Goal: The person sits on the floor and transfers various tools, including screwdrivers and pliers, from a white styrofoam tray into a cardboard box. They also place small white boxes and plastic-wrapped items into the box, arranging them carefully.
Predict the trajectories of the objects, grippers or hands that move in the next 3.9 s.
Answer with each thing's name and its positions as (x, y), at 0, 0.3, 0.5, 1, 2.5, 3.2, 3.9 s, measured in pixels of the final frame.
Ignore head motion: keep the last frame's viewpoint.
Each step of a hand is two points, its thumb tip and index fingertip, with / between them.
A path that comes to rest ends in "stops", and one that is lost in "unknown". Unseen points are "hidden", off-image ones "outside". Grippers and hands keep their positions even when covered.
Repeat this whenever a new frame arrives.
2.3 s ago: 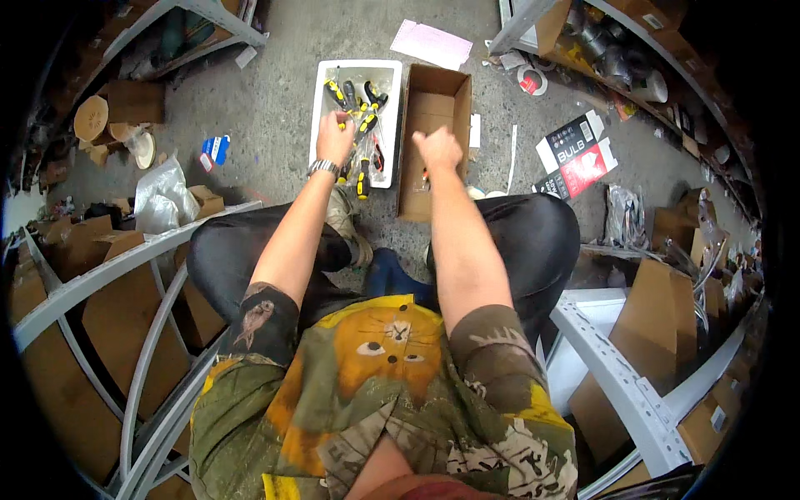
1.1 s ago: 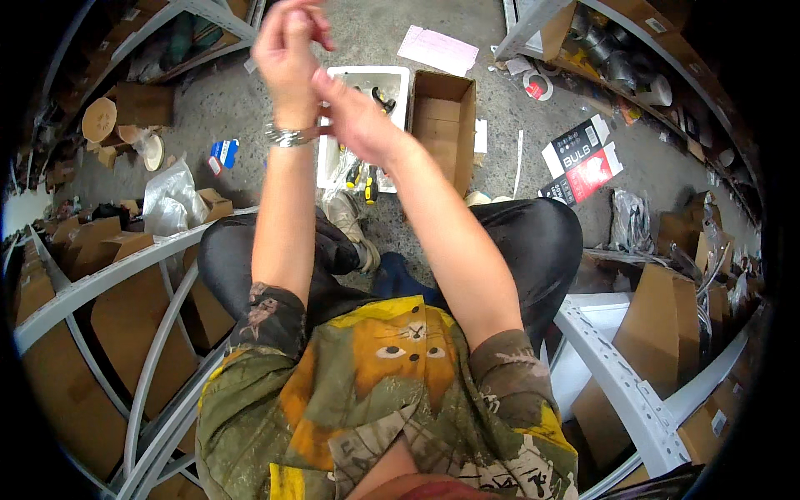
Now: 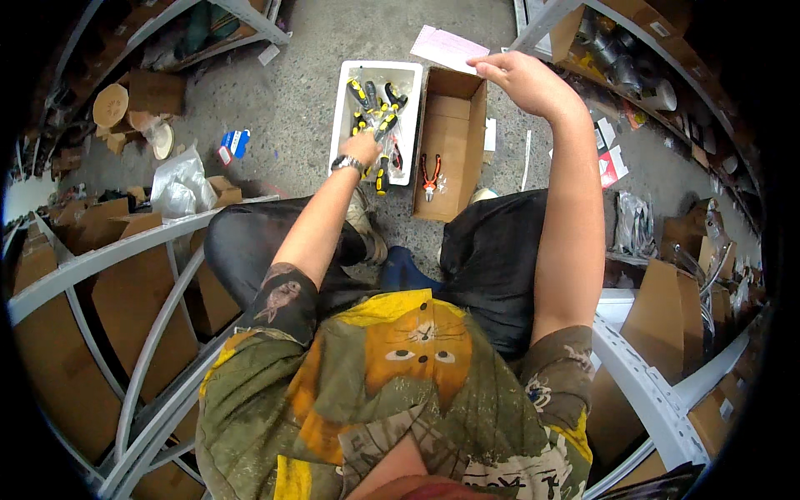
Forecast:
black and yellow screwdriver: (382, 126) (383, 128) (369, 127) (490, 85) (474, 102) (458, 125) (456, 146)
left hand: (378, 148)/(369, 143) (374, 145)/(367, 139) (366, 129)/(363, 136) (483, 106)/(492, 101) (451, 61)/(435, 41) (444, 94)/(461, 125) (457, 172)/(457, 166)
right hand: (477, 71)/(478, 65) (507, 104)/(518, 106) (514, 120)/(532, 131) (491, 60)/(481, 78) (458, 66)/(461, 72) (465, 108)/(451, 105) (497, 77)/(483, 44)

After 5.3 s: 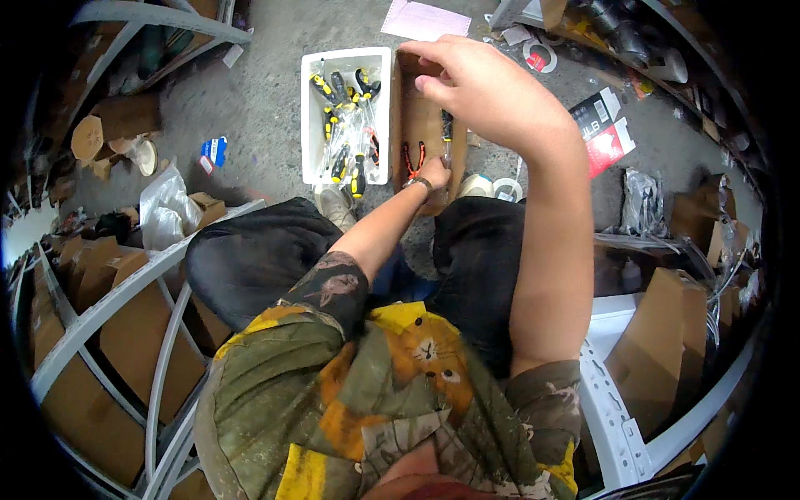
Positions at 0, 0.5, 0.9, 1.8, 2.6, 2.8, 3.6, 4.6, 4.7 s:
black and yellow screwdriver: (358, 172) (356, 172) (349, 161) (343, 63) (434, 130) (434, 127) (426, 145) stops
black and yellow screwdriver: (362, 82) (362, 82) (362, 82) (362, 82) (362, 82) (362, 82) (365, 85) (421, 100) (432, 111)
left hand: (447, 170)/(442, 160) (371, 158)/(346, 157) (362, 159)/(342, 158) (358, 66)/(368, 70) (443, 134)/(433, 133) (445, 139)/(433, 130) (379, 116)/(373, 117) (419, 163)/(428, 153) (427, 148)/(424, 127)
right hand: (428, 78)/(415, 50) (429, 78)/(420, 48) (434, 80)/(426, 53) (362, 80)/(368, 66) (422, 70)/(433, 45) (417, 74)/(426, 47) (421, 82)/(426, 57) (395, 49)/(412, 33) (404, 64)/(422, 55)

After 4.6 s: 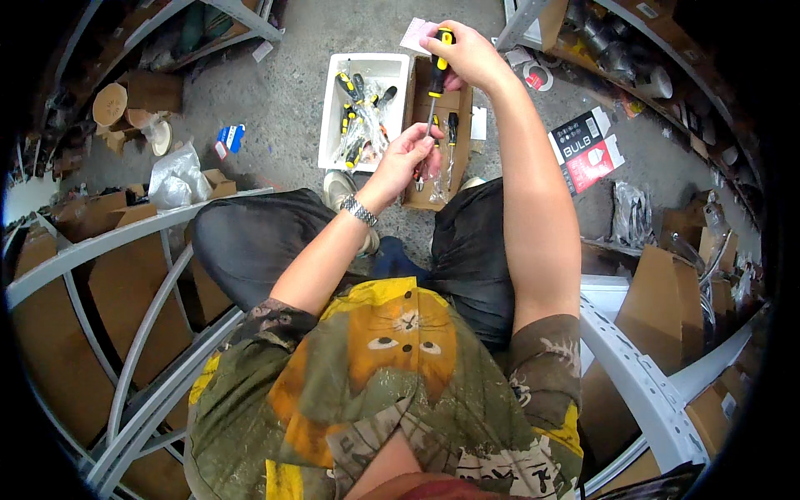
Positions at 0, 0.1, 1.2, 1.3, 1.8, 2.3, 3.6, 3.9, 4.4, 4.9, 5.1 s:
black and yellow screwdriver: (436, 85) (444, 97) (441, 135) (433, 131) stops
black and yellow screwdriver: (348, 87) (348, 87) (348, 87) (348, 87) (349, 91) (331, 61) (438, 127) (435, 130) stops
left hand: (431, 138)/(438, 134) (438, 128)/(436, 114) (444, 136)/(442, 124) (436, 120)/(437, 109) (362, 94)/(350, 99) (339, 62)/(330, 66) (447, 138)/(438, 130) (450, 146)/(446, 133) (361, 102)/(359, 103) (366, 154)/(346, 149) (364, 156)/(344, 151)
right hand: (419, 43)/(432, 35) (425, 57)/(438, 55) (441, 82)/(430, 31) (441, 83)/(432, 28) (438, 143)/(440, 84) (397, 97)/(399, 65) (432, 85)/(439, 67) (454, 83)/(459, 70) (463, 90)/(463, 80) stops

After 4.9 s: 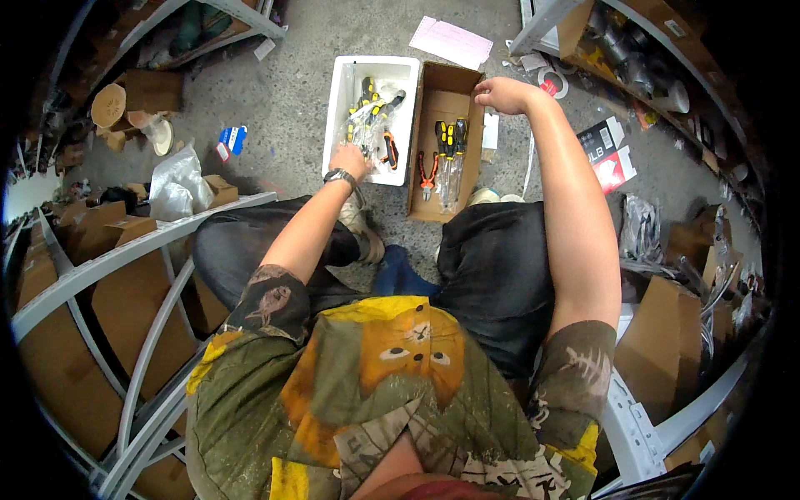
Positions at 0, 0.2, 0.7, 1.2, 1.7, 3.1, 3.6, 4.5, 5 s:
black and yellow screwdriver: (356, 159) (355, 157) (330, 136) (439, 49) (441, 107) (443, 140) (443, 140) (443, 140) hidden
black and yellow screwdriver: hidden hidden hidden hidden hidden (363, 115) (353, 121) (391, 90) (429, 116)
left hand: (372, 162)/(351, 156) (369, 164)/(349, 158) (312, 134)/(300, 127) (414, 33)/(399, 23) (448, 127)/(440, 119) (373, 124)/(373, 124) (360, 132)/(355, 131) (321, 58)/(325, 67) (432, 128)/(427, 135)
right hand: (478, 101)/(477, 91) (475, 101)/(474, 91) (391, 121)/(378, 90) (425, 45)/(422, 45) (453, 68)/(475, 60) (467, 100)/(461, 81) (469, 100)/(465, 83) (392, 114)/(390, 110) (445, 104)/(418, 82)

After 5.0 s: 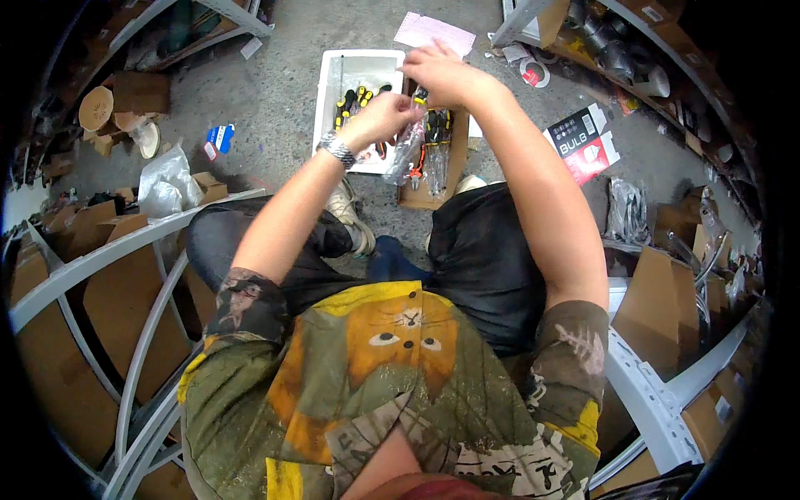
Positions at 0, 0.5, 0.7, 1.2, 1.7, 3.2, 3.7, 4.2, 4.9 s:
black and yellow screwdriver: (418, 102) (433, 135) (428, 135) (432, 124) (432, 125) hidden hidden hidden hidden
black and yellow screwdriver: (348, 104) (348, 104) (348, 104) (348, 104) (348, 104) (413, 96) (428, 107) (433, 133) (434, 130)
left hand: (420, 115)/(415, 123) (444, 157)/(442, 163) (442, 163)/(436, 164) (444, 139)/(414, 112) (407, 93)/(409, 88) (408, 116)/(385, 91) (435, 112)/(420, 107) (442, 145)/(429, 141) (348, 107)/(340, 109)
right hand: (432, 91)/(405, 72) (455, 77)/(445, 55) (447, 77)/(438, 58) (463, 88)/(459, 73) (460, 85)/(457, 73) (384, 72)/(396, 71) (429, 76)/(441, 77) (438, 86)/(443, 76) (437, 89)/(439, 81)

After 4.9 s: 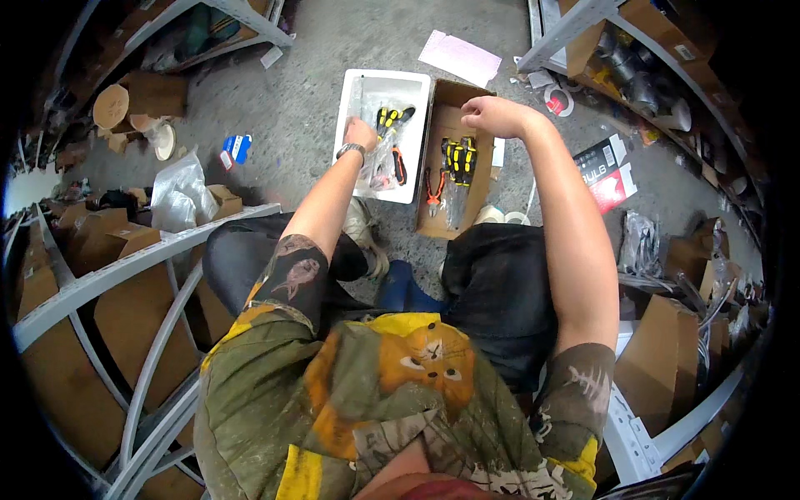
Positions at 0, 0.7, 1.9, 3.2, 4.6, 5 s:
black and yellow screwdriver: (359, 125) (360, 135) (415, 40) (449, 159) (439, 167) (442, 176)
left hand: (369, 127)/(362, 128) (369, 137)/(361, 141) (327, 4)/(367, 1) (457, 171)/(448, 163) (438, 195)/(434, 178) (454, 217)/(443, 197)
right hand: (464, 123)/(466, 112) (463, 132)/(466, 124) (416, 57)/(398, 63) (449, 103)/(448, 87) (454, 114)/(451, 98) (455, 107)/(451, 96)

